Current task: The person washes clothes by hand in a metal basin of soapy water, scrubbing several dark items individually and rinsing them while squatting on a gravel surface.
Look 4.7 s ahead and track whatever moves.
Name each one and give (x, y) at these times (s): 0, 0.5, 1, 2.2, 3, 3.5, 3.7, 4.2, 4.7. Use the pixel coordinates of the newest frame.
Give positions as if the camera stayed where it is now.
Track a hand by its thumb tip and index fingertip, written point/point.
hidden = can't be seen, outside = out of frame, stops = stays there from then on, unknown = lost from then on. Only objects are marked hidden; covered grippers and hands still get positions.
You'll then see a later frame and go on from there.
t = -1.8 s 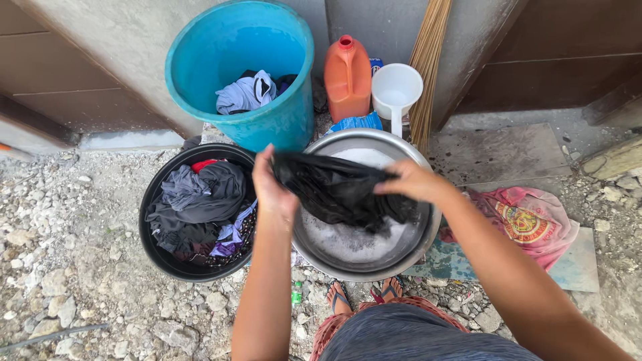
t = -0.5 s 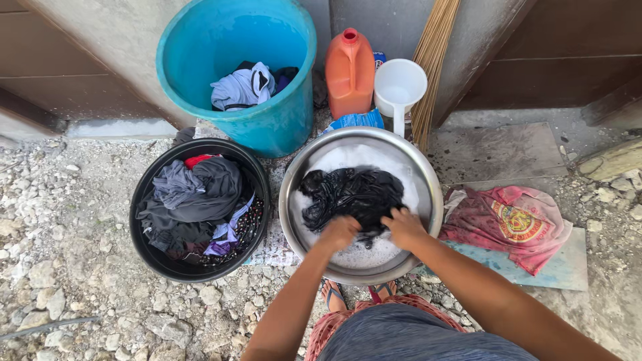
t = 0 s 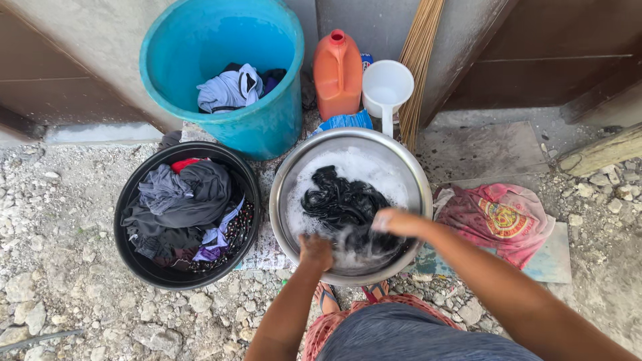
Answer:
black garment: (346, 208) (353, 211) (344, 212) (365, 226) (337, 193) (364, 165) (340, 198) (385, 206) (334, 205)
left hand: (324, 260)/(326, 248) (298, 215)/(293, 203) (317, 205)/(313, 191) (345, 178)/(355, 177) (340, 179)/(312, 129) (319, 192)/(306, 164) (331, 188)/(317, 148) (391, 229)/(395, 189) (297, 188)/(327, 175)
right hand: (376, 229)/(377, 229) (386, 221)/(389, 197) (365, 211)/(356, 188) (338, 166)/(337, 167) (324, 147)/(316, 140) (436, 105)/(433, 104) (372, 175)/(372, 180) (372, 184)/(356, 185) (345, 173)/(332, 179)

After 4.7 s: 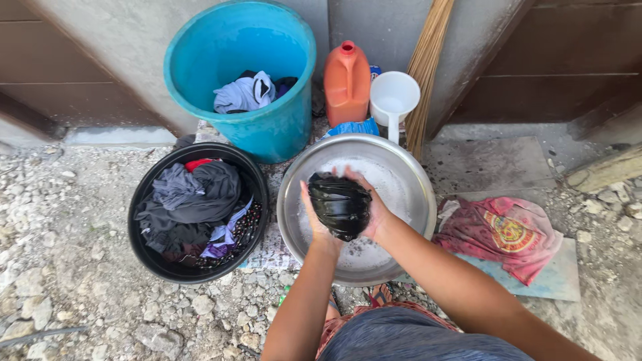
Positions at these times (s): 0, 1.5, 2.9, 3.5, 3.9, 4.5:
black garment: (339, 204) (325, 221) (281, 71) stops
small blue-gray garment: (178, 185) (178, 185) (178, 185) (189, 179) (338, 152) (356, 196)
left hand: (304, 185)/(333, 174) (337, 181)/(345, 194) (240, 222)/(228, 215) (242, 184)/(239, 178) (327, 135)/(324, 119) (335, 227)/(334, 210)
right hand: (351, 172)/(338, 178) (332, 238)/(331, 224) (351, 184)/(345, 190) (347, 192)/(344, 196) (359, 183)/(357, 175) (390, 226)/(379, 205)

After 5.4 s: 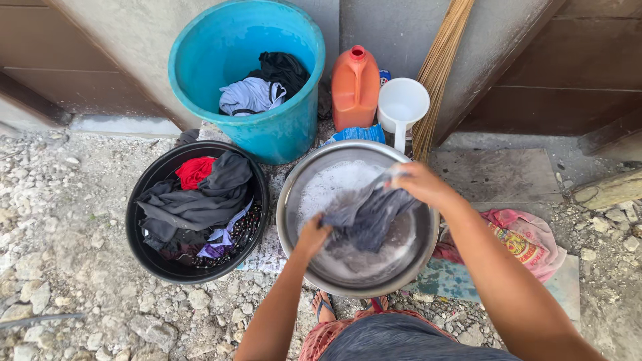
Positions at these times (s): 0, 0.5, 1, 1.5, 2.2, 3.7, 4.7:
small blue-gray garment: (369, 213) (343, 205) (348, 220) (366, 219) (352, 223) (347, 212) (314, 224)
left hand: (331, 226)/(328, 219) (333, 217)/(333, 211) (356, 257)/(348, 235) (341, 217)/(332, 215) (346, 214)/(346, 218) (298, 216)/(303, 211) (329, 189)/(345, 194)
right hand: (392, 182)/(385, 176) (363, 258)/(355, 244) (357, 247)/(358, 248) (381, 190)/(384, 190) (353, 221)/(357, 217) (398, 186)/(397, 186) (315, 191)/(320, 193)

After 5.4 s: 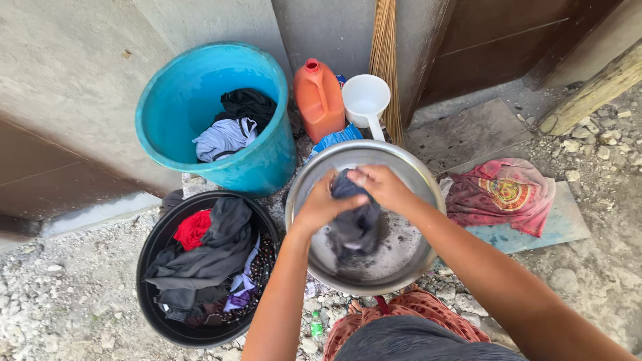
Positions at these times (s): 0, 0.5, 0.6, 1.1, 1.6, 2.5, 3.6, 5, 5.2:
small blue-gray garment: (355, 216) (353, 200) (358, 202) (388, 207) (386, 210) (359, 209) (383, 198) (360, 204) (373, 196)
left hand: (359, 197)/(353, 182) (307, 177)/(318, 174) (304, 183)/(314, 180) (360, 184)/(368, 180) (357, 183)/(367, 181) (351, 206)/(345, 204) (356, 183)/(365, 176) (297, 188)/(306, 185) (339, 197)/(350, 191)
right hand: (356, 175)/(351, 177) (382, 206)/(377, 183) (388, 188)/(377, 174) (363, 174)/(366, 172) (366, 181)/(370, 182) (371, 185)/(367, 175) (353, 165)/(361, 173) (383, 199)/(373, 182) (383, 175)/(367, 172)

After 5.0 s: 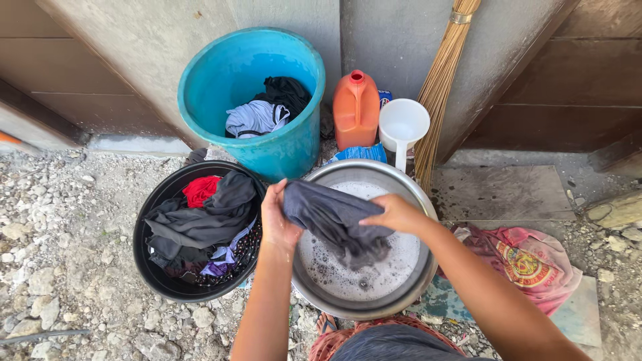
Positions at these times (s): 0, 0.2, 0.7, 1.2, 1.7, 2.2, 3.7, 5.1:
small blue-gray garment: (339, 220) (354, 216) (371, 216) (361, 231) (381, 212) (358, 217) (339, 212) (354, 209)
left hand: (284, 183)/(294, 183) (329, 205)/(341, 203) (348, 196)/(364, 198) (366, 190)/(354, 198) (337, 234)/(323, 225) (323, 191)/(332, 190) (319, 179)/(330, 178) (284, 186)/(309, 189)
right hand: (363, 223)/(362, 203) (360, 199)/(349, 191) (341, 215)/(344, 209) (365, 182)/(361, 194) (428, 154)/(417, 159) (385, 182)/(370, 176) (363, 231)/(361, 222) (431, 153)/(427, 169)

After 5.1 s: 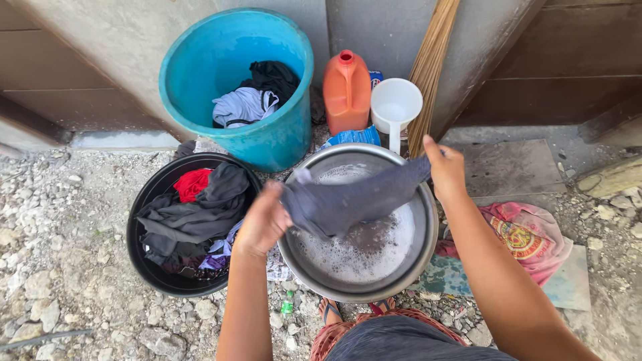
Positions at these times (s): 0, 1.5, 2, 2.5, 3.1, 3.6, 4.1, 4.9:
small blue-gray garment: (349, 201) (365, 220) (365, 205) (350, 208) (371, 216) (370, 211) (339, 212) (367, 232)
left hand: (276, 182)/(302, 183) (359, 183)/(365, 180) (340, 210)/(334, 217) (346, 191)/(357, 188) (362, 194)/(375, 198) (368, 239)/(364, 226) (279, 176)/(293, 174) (355, 197)/(368, 201)
right hand: (425, 138)/(422, 154) (362, 167)/(352, 184) (374, 177)/(378, 158) (339, 216)/(337, 205) (363, 177)/(371, 180) (397, 147)/(385, 159) (373, 219)/(370, 199) (354, 190)/(358, 190)

